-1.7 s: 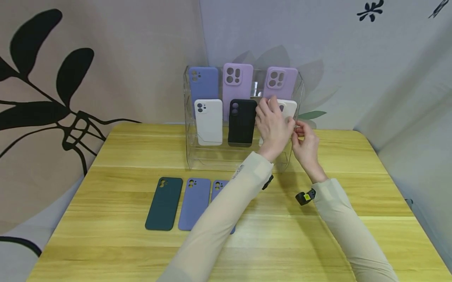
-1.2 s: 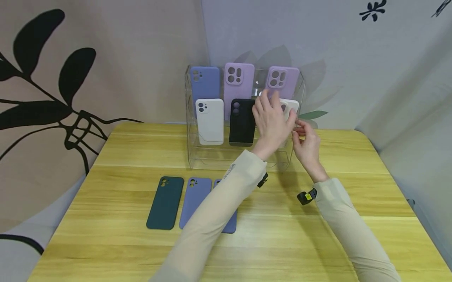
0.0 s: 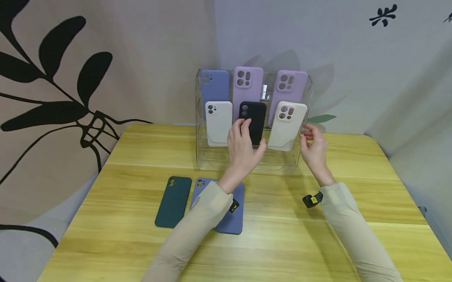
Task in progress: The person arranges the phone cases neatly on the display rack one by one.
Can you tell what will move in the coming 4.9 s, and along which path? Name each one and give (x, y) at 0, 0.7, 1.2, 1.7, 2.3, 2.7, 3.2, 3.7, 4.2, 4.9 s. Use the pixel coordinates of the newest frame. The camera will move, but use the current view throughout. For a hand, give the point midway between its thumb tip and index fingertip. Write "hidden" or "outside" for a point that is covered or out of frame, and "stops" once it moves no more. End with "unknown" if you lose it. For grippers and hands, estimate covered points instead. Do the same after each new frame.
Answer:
dark green phone case: (173, 202) (173, 202) (173, 202) (173, 202) (175, 202) (175, 202) (178, 196) (186, 189) (199, 180) (215, 159)
left hand: (253, 129) (229, 149) (197, 162) (180, 171) (181, 181) (181, 181) (184, 173) (191, 165) (203, 156) (217, 139)

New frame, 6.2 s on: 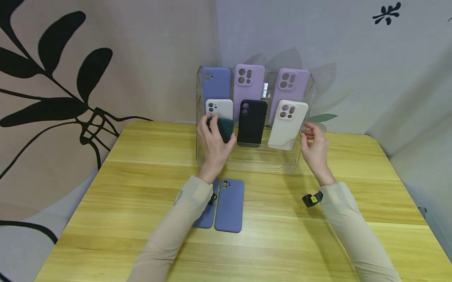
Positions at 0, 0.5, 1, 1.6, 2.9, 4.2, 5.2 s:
left hand: (221, 124) (222, 128) (223, 132) (223, 133) (206, 153) (203, 180) (205, 186)

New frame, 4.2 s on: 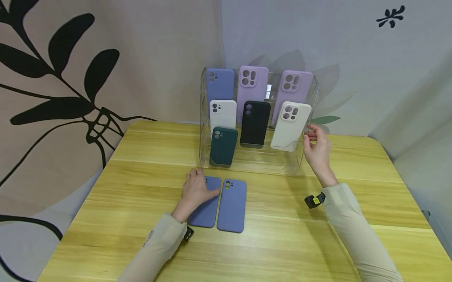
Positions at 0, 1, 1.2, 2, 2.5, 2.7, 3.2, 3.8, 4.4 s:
periwinkle blue phone case: (205, 202) (202, 202) (202, 202) (217, 192) (231, 187) (237, 183) (254, 162) (261, 142) (259, 143)
left hand: (206, 180) (208, 186) (208, 185) (221, 173) (234, 167) (240, 163) (255, 142) (263, 127) (262, 131)

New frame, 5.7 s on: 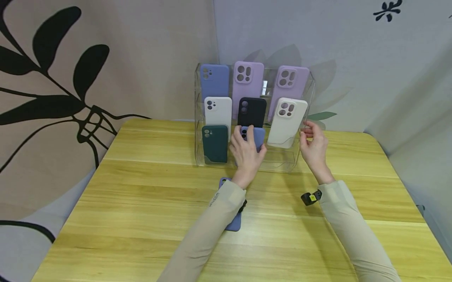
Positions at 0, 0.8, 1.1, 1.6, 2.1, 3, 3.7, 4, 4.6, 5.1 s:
periwinkle blue phone case: (229, 204) (229, 204) (229, 204) (229, 204) (229, 204) (228, 205) (236, 194) (244, 185) (263, 170) (281, 142)
left hand: (253, 134) (242, 145) (236, 162) (232, 177) (235, 186) (234, 189) (240, 176) (247, 167) (266, 151) (284, 127)

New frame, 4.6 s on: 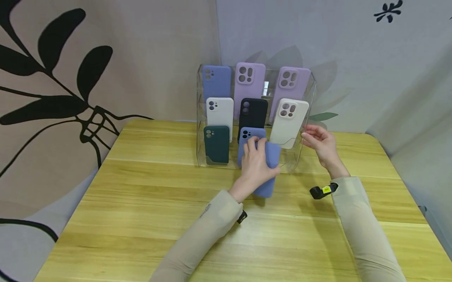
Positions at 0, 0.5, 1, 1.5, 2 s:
periwinkle blue phone case: (264, 170) (282, 142) (284, 139) (283, 144) hidden
left hand: (268, 152) (286, 127) stops

